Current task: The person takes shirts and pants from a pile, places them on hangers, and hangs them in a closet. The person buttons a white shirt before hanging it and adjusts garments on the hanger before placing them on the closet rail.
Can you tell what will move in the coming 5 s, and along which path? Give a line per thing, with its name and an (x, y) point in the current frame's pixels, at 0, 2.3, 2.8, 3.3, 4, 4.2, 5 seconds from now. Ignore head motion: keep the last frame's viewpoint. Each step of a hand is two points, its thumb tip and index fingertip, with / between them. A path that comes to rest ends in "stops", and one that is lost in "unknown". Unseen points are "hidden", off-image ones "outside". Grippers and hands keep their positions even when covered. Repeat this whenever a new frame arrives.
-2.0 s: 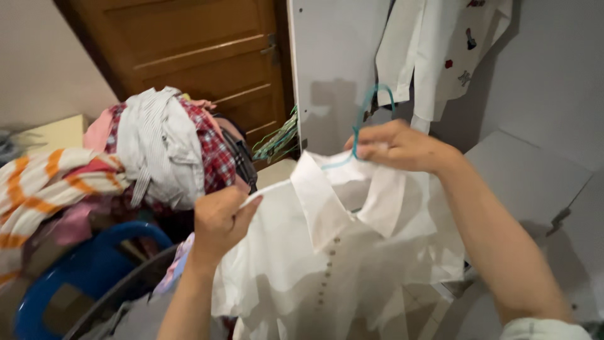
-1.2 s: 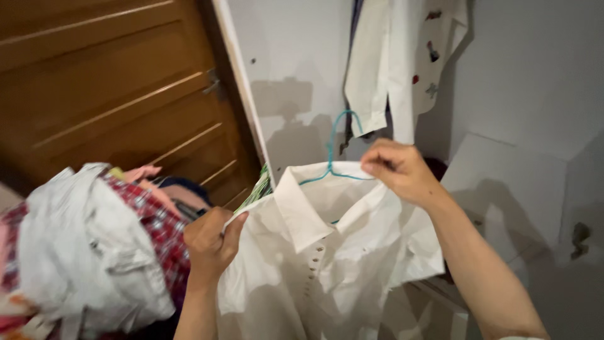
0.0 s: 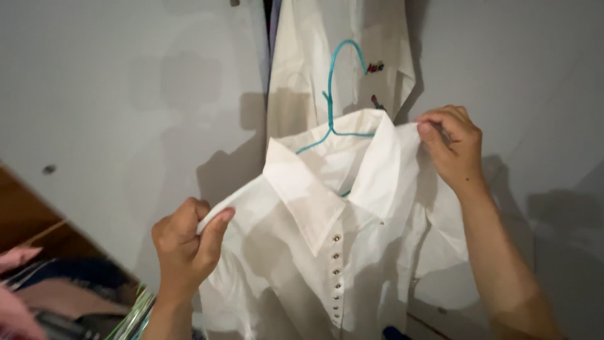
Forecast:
white button-up shirt: (330, 260) hidden (350, 29) stops
right hand: (420, 125)/(423, 121) (387, 85)/(391, 66) (381, 97)/(383, 79) (351, 138)/(349, 121) (277, 232)/(271, 206) (263, 277)/(249, 249) outside/(184, 331)

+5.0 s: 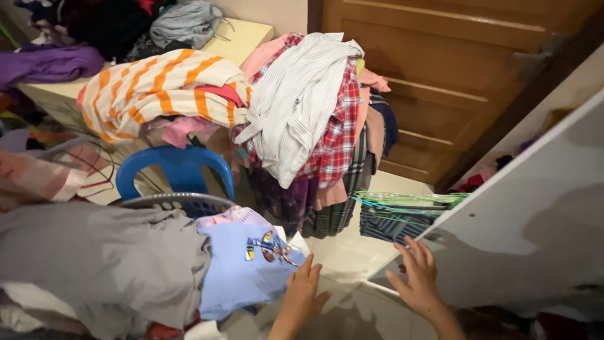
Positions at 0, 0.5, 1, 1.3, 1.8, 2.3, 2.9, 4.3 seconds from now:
white closet door with black handle: (519, 236) (519, 236) (575, 198) outside outside outside outside outside
bunch of green wire hangers: (408, 206) (408, 206) (416, 213) (419, 223) (469, 288) outside outside outside
clear plastic hanger: hidden hidden hidden hidden (447, 279) outside outside outside
left hand: (329, 294)/(320, 264) (290, 273)/(292, 247) (310, 266)/(316, 247) (360, 250)/(367, 226) (419, 313)/(433, 298) outside outside outside
right hand: (389, 273)/(397, 246) (394, 206)/(407, 186) (382, 229)/(388, 234) (383, 266)/(387, 265) outside outside outside outside

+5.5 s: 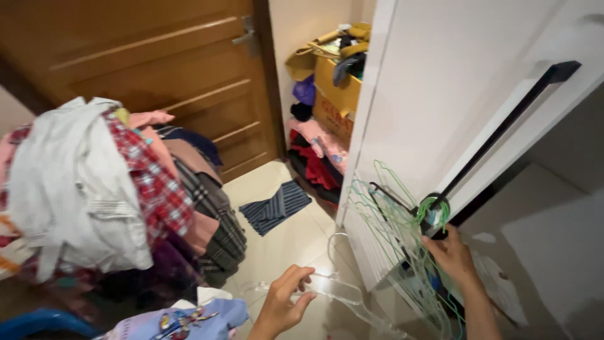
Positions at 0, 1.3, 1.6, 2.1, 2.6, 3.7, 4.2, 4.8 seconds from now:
white closet door with black handle: (458, 127) (344, 123) (340, 109) (269, 274) stops
bunch of green wire hangers: (411, 246) (289, 211) (255, 204) (255, 187) stops
clear plastic hanger: (330, 288) (239, 262) (245, 238) (232, 240) (194, 285) outside outside outside
left hand: (314, 297)/(313, 272) (232, 275)/(225, 251) (239, 252)/(229, 230) (222, 257)/(207, 237) (175, 322)/(156, 311) outside outside outside
right hand: (423, 238)/(446, 225) (303, 219)/(314, 204) (285, 213)/(291, 192) (260, 236)/(251, 229) (225, 271)/(220, 264) outside outside outside

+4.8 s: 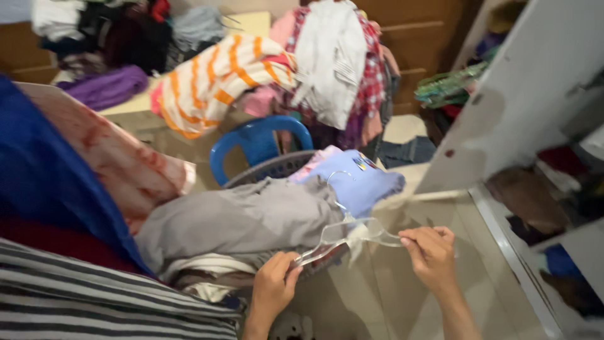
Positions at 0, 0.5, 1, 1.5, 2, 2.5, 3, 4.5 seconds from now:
clear plastic hanger: (351, 231) (265, 212) (248, 194) (268, 172) (270, 171) (268, 172) (309, 179) (262, 207)
plain gray garment: (241, 219) (241, 219) (241, 219) (241, 219) (251, 230) (251, 225) (292, 217) (277, 211)
left hand: (299, 267)/(296, 257) (222, 257)/(217, 246) (198, 232)/(192, 224) (224, 201)/(223, 199) (173, 228)/(154, 224) (159, 228)/(155, 223) (257, 208)/(256, 198) (270, 223)/(276, 221)
right hand: (403, 238)/(401, 236) (315, 213)/(314, 210) (297, 191)/(296, 188) (315, 167)/(314, 164) (310, 167)/(309, 165) (306, 167)/(306, 165) (347, 178)/(347, 175) (286, 202)/(289, 200)

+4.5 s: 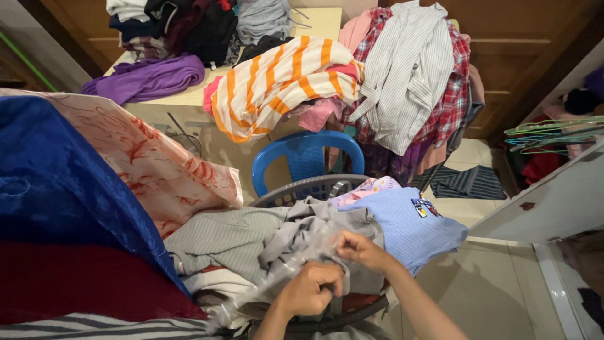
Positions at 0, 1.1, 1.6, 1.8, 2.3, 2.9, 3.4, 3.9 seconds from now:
clear plastic hanger: (311, 250) (327, 189) (328, 149) (348, 147) (392, 162) (383, 196) (375, 208) (353, 240)
plain gray garment: (321, 244) (343, 233) (341, 234) (335, 233) (344, 232) (345, 252) (339, 254) (337, 257)
left hand: (324, 290)/(333, 290) (293, 162)/(293, 153) (322, 186)/(318, 176) (309, 177)/(305, 168) (312, 193)/(304, 181) (320, 275)/(314, 266) (317, 281)/(315, 279) (315, 290)/(313, 285)
right hand: (340, 251)/(343, 249) (381, 198)/(381, 197) (363, 200)/(360, 198) (355, 219)/(356, 206) (377, 211)/(376, 198) (409, 231)/(409, 229) (397, 239)/(399, 236) (388, 267)/(392, 258)

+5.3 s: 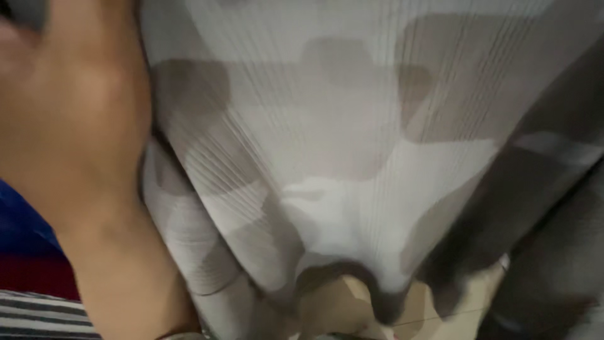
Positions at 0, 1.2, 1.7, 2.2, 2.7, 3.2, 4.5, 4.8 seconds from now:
clear plastic hanger: hidden (325, 105) (334, 135) (342, 130) (340, 137) (331, 148) (335, 143) (353, 129)
plain gray garment: (349, 151) (323, 190) (320, 192) (326, 192) (328, 187) (322, 193) (331, 188) (345, 177)
left hand: (234, 42)/(184, 57) (269, 171)/(275, 166) (275, 165)/(270, 164) (273, 168)/(271, 168) (279, 161)/(276, 160) (303, 146)/(299, 145) (311, 146)/(305, 143) (314, 137)/(310, 133)
right hand: (496, 0)/outside (347, 128)/(352, 125) (356, 144)/(361, 142) (367, 133)/(369, 130) (371, 141)/(374, 138) (347, 160)/(349, 158) (386, 169)/(384, 160) (429, 157)/(440, 148)

